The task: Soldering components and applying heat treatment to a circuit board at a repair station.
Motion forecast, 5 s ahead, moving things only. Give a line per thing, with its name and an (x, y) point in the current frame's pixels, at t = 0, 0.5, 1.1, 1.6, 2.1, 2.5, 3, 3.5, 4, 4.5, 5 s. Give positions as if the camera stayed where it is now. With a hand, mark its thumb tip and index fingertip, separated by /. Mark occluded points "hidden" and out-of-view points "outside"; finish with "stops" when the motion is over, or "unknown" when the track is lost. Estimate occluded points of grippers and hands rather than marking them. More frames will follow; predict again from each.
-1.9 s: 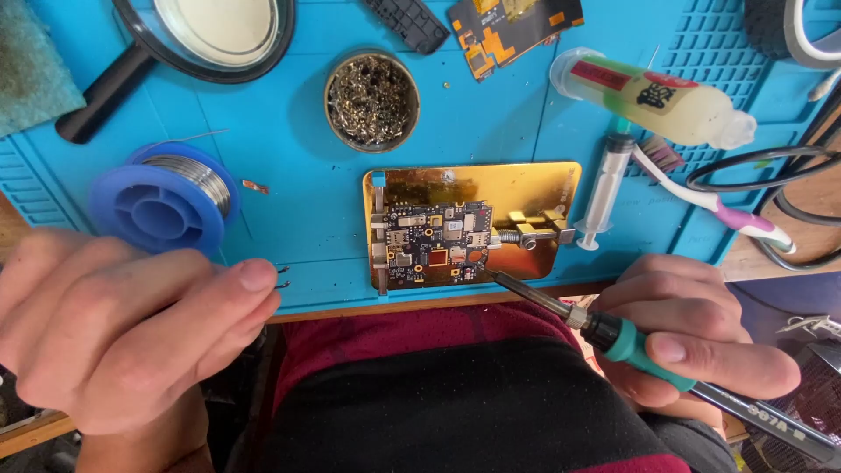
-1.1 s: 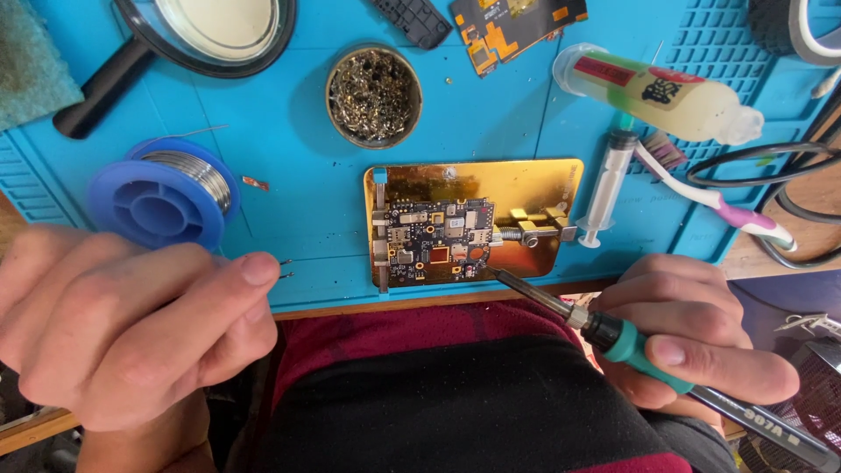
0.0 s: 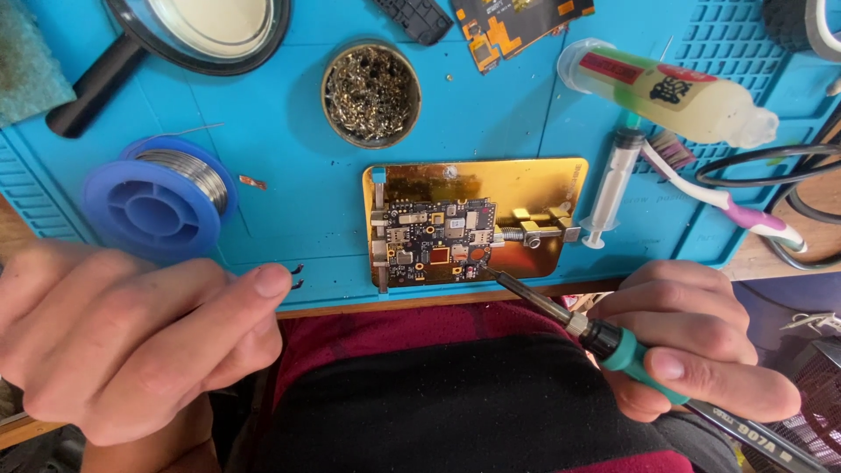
soldering iron with green grip: (627, 355) (628, 355) (625, 354) (685, 365) (721, 357) (574, 305) (535, 201) (480, 336) (528, 134) (593, 239) outside
black curved tweezers: (293, 279) (320, 283) (255, 296) (320, 289) (282, 330) stops
left hand: (254, 319)/(281, 268) (281, 303)/(317, 271) (300, 327)/(316, 272) (295, 297)/(308, 279) (386, 165)/(284, 66) (373, 143)/(290, 74) (369, 137)/(285, 79) (367, 135)/(288, 76) (369, 131)/(278, 75) (362, 134)/(287, 70) (299, 220)/(164, 123)
right hand: (645, 406)/(687, 369) (646, 410)/(692, 371) (646, 402)/(686, 368) (731, 416)/(729, 363) (718, 422)/(731, 293) (451, 310)/(492, 213) (375, 249)/(412, 139) (374, 352)/(427, 249) (341, 202)/(421, 78) (427, 278)/(471, 169) unknown

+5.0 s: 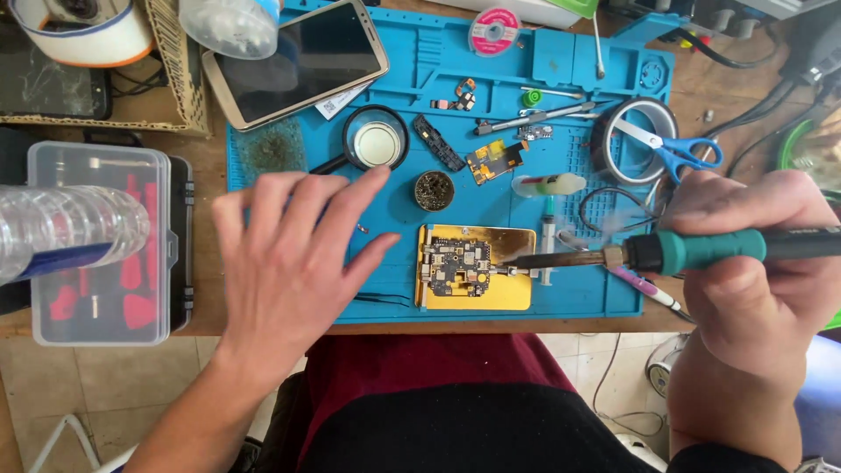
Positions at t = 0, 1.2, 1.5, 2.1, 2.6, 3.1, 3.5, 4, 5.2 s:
soldering iron with green grip: (703, 250) (619, 320) (618, 320) (619, 317) (619, 317) (628, 313) (648, 326) (625, 308) (595, 314)
black curved tweezers: (368, 297) (368, 297) (368, 297) (368, 297) (368, 297) (368, 297) (368, 297) (368, 297) (383, 287)
blue spool of solder wire: hidden (409, 304) (408, 305) (407, 303) (409, 300) (398, 287) (338, 246) (344, 227) (344, 227)
left hand: (400, 231)/(377, 171) (426, 347)/(414, 302) (421, 344)/(414, 303) (418, 336)/(415, 308) (418, 335)/(420, 306) (415, 329)/(403, 284) (351, 237)/(345, 216) (371, 303)/(354, 280) (370, 298)/(369, 289)
right hand: (725, 264)/(699, 225) (620, 336)/(623, 296) (619, 335)/(618, 299) (623, 338)/(627, 300) (623, 334)/(630, 302) (637, 328)/(638, 294) (676, 339)/(649, 316) (634, 323)/(629, 301) (604, 325)/(612, 310)

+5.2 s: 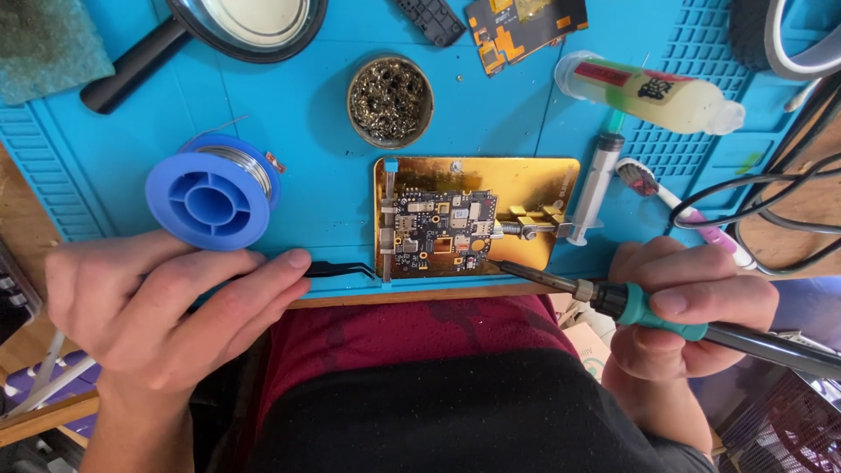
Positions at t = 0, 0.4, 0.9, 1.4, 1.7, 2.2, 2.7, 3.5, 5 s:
soldering iron with green grip: (644, 309) (642, 308) (642, 308) (634, 317) (628, 320) (619, 324) stops
black curved tweezers: (313, 269) (314, 268) (315, 267) (317, 270) (326, 301) (443, 257) (411, 268) (419, 266) (456, 261)
left hand: (305, 268)/(302, 255) (309, 262)/(300, 255) (308, 268)/(303, 254) (321, 272)/(305, 256) (311, 293)/(306, 280) (395, 216)/(435, 221) (404, 269)/(413, 215) (413, 241)/(412, 234) (409, 203)/(431, 243)
right hand: (656, 334)/(672, 305) (655, 332)/(670, 304) (654, 333)/(673, 305) (638, 332)/(673, 316) (634, 327)/(670, 324) (637, 343)/(661, 327) (631, 332)/(663, 327) (630, 339)/(659, 330) (643, 343)/(667, 326)

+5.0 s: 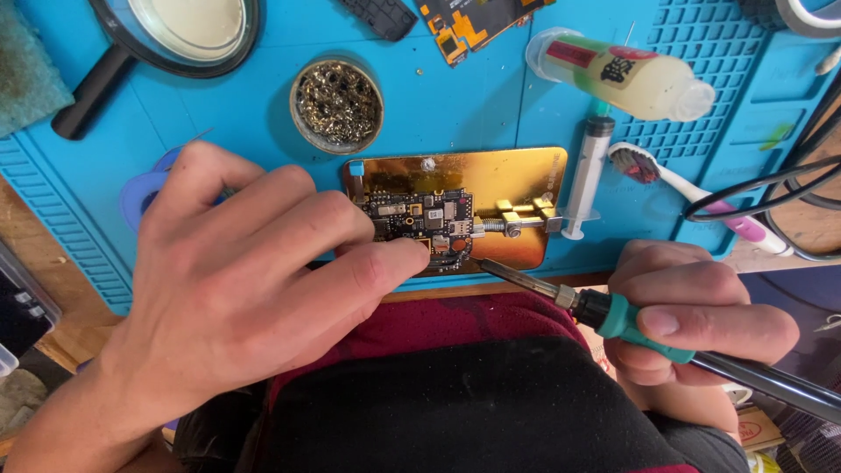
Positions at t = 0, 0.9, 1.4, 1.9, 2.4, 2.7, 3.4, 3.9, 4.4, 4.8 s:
left hand: (374, 210)/(405, 249) (392, 208)/(411, 244) (399, 225)/(403, 248) (382, 213)/(401, 244) (397, 221)/(401, 247) (393, 222)/(404, 245) (399, 226)/(406, 244) stops
right hand: (652, 346)/(680, 328) (644, 352)/(673, 329) (634, 351)/(674, 329) (637, 353)/(674, 331) (634, 353)/(674, 332) (630, 350)/(670, 330) (624, 346)/(672, 331) (627, 344)/(673, 334) (630, 347)/(675, 331) (632, 340)/(674, 331)

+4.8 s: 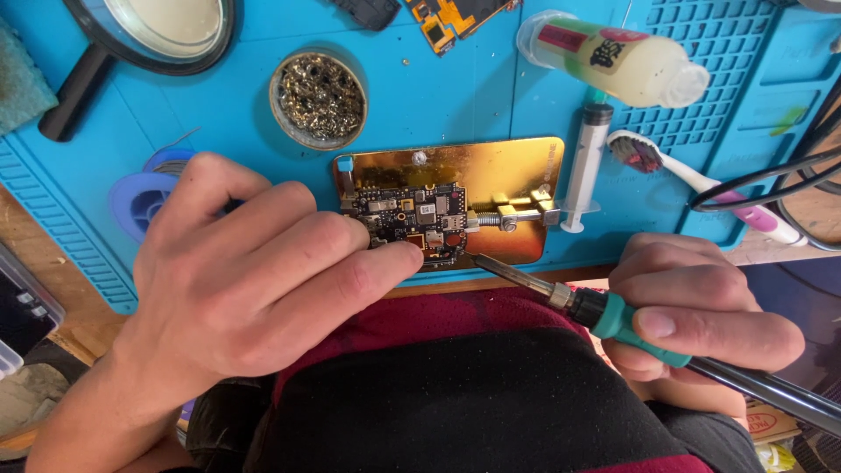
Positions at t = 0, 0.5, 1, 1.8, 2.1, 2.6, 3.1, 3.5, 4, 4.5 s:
left hand: (389, 227)/(399, 242) (391, 229)/(398, 243) (388, 225)/(402, 240) (384, 217)/(398, 240) (386, 220)/(411, 239) (388, 206)/(402, 244) (386, 211)/(404, 238) (384, 208)/(405, 238) (383, 202)/(407, 238) (382, 213)/(404, 237)
right hand: (634, 337)/(677, 328) (623, 346)/(672, 332) (631, 356)/(674, 331) (623, 347)/(672, 333) (619, 342)/(669, 332) (628, 355)/(674, 332) (619, 346)/(670, 331) (620, 346)/(667, 331) (622, 344)/(672, 331) (623, 333)/(673, 330)

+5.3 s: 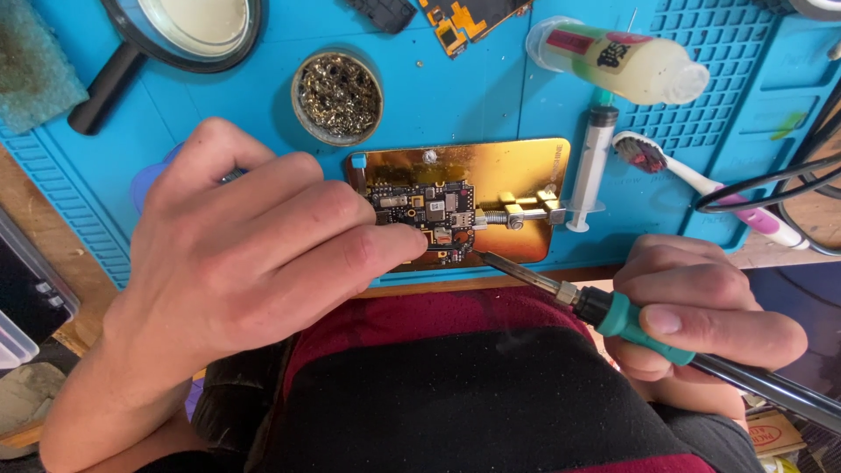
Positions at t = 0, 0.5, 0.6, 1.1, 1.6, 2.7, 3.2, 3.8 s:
soldering iron with green grip: (628, 322) (629, 322) (629, 322) (629, 322) (629, 322) (617, 336) (602, 350) (594, 352)
left hand: (376, 183)/(407, 231) (415, 202)/(398, 238) (404, 198)/(409, 233) (418, 207)/(387, 243) (416, 201)/(392, 240) (434, 213)/(369, 247) (431, 213)/(372, 248) (419, 215)/(399, 239)
right hand: (632, 333)/(682, 325) (633, 336)/(683, 326) (633, 333)/(684, 327) (631, 333)/(683, 325) (629, 331)/(683, 326) (618, 359)/(669, 346) (597, 382)/(641, 355) (585, 388)/(636, 365)

